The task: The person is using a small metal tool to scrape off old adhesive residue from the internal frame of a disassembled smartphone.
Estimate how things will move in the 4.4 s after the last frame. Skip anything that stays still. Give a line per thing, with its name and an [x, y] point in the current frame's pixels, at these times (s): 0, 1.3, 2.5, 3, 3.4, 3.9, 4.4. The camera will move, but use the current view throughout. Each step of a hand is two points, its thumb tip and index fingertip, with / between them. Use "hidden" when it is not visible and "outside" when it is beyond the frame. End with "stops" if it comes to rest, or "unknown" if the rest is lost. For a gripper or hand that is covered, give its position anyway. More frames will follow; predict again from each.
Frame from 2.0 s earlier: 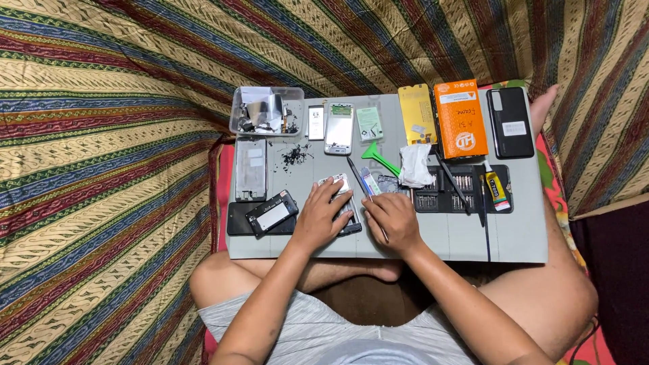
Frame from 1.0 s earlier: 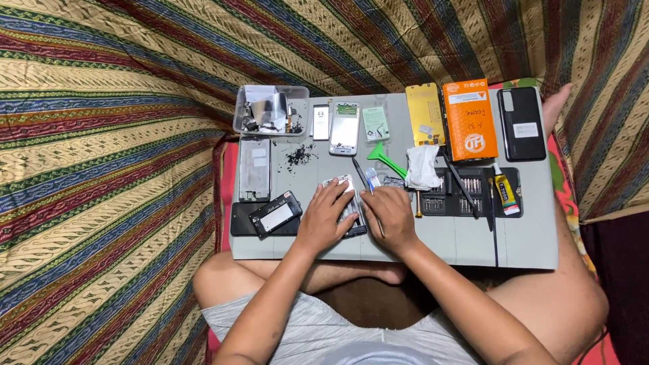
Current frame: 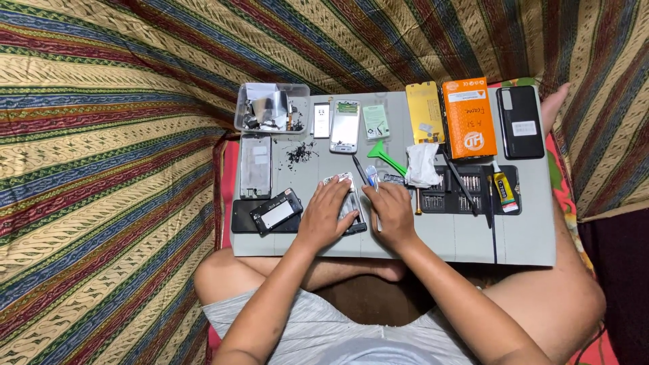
left hand: [359, 212]/[350, 182] [359, 211]/[351, 181] [359, 212]/[351, 181] [359, 212]/[351, 182] [360, 211]/[351, 181] [363, 210]/[361, 191] [360, 209]/[359, 193]

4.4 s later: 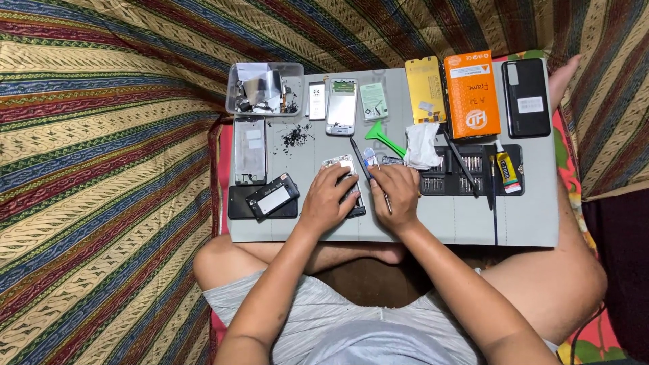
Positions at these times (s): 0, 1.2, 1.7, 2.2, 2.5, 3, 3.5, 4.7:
right hand: [371, 178]/[367, 166] [361, 182]/[356, 177] [360, 182]/[356, 177] [361, 181]/[356, 175] [362, 180]/[358, 174] [361, 181]/[358, 174] [362, 180]/[358, 174] [365, 178]/[368, 176]

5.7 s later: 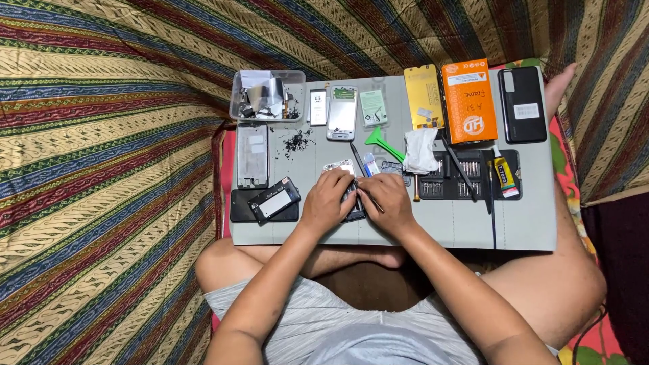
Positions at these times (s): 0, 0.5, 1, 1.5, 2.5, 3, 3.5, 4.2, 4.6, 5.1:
thin metal scraping tool: [372, 201] [379, 196] [378, 196] [377, 196] [372, 198] [369, 201] [369, 202] [371, 202] [376, 201] [367, 187]
left hand: [356, 191]/[353, 176] [356, 190]/[354, 177] [358, 194]/[355, 176] [361, 195]/[356, 175] [353, 197]/[349, 169] [354, 196]/[349, 170] [353, 195]/[349, 170] [354, 196]/[350, 170] [361, 214]/[344, 184] [363, 222]/[343, 185]

